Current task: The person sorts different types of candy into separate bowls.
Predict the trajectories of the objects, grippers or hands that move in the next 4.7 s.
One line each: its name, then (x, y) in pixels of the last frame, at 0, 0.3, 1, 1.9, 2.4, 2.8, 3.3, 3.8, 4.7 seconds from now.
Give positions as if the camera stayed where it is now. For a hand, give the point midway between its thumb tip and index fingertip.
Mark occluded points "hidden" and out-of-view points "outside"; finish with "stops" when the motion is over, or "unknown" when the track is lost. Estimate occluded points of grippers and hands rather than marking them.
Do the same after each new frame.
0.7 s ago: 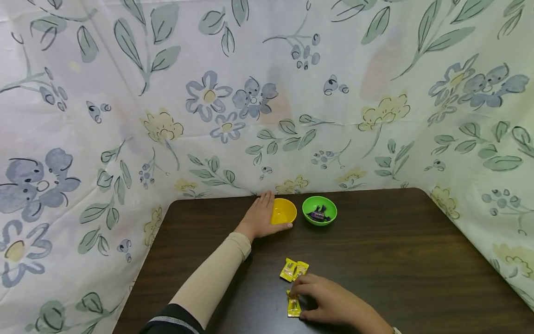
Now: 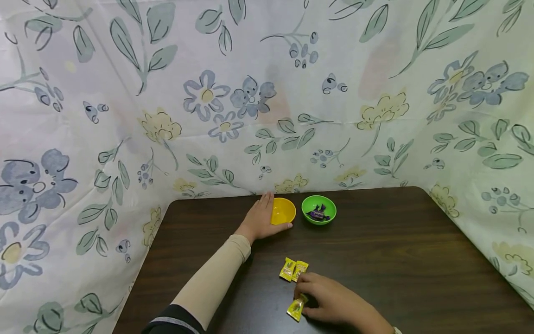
yellow wrapped candy: (297, 307) (298, 305) (298, 303) (306, 281) (305, 258) (302, 246) (302, 226) (300, 214) (291, 213)
right hand: (298, 309) (299, 309) (300, 307) (307, 286) (309, 263) (305, 251) (305, 233) (303, 219) (292, 213)

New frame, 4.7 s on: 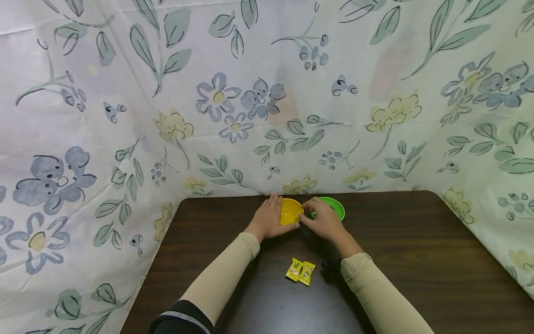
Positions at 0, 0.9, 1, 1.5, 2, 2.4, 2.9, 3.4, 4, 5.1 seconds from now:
yellow wrapped candy: (299, 214) (284, 219) stops
right hand: (300, 214) (310, 242) (310, 248) (308, 269) (308, 275) (307, 278) (308, 281) (308, 282) (309, 279) (313, 267)

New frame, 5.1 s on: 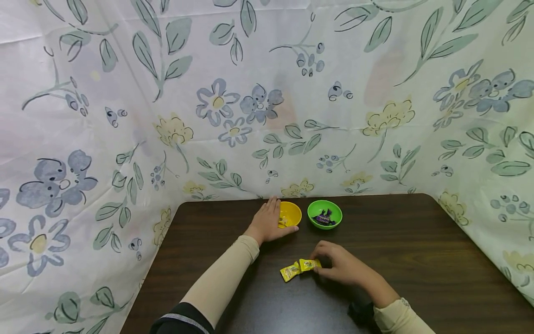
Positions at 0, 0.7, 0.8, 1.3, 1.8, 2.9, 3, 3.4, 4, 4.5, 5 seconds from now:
yellow wrapped candy: (310, 265) (311, 254) (310, 251) (311, 235) (308, 219) (292, 221) (290, 222) (290, 222) hidden hidden hidden
right hand: (312, 268) (313, 258) (312, 255) (314, 240) (310, 224) (298, 222) (299, 225) (297, 244) (294, 268) (292, 272) (292, 274)

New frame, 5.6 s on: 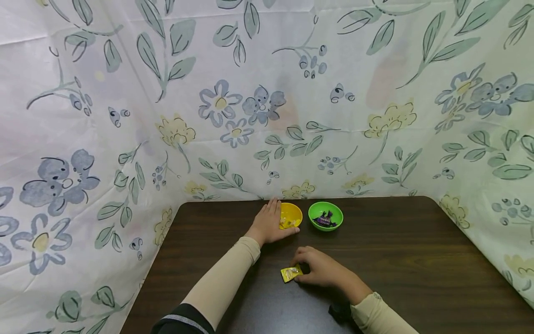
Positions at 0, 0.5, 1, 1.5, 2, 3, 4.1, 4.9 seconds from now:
yellow wrapped candy: (291, 273) (292, 271) (294, 264) (296, 256) (305, 241) (309, 224) (296, 217) (288, 222)
right hand: (292, 276) (292, 274) (294, 268) (297, 260) (306, 245) (309, 228) (298, 220) (301, 224)

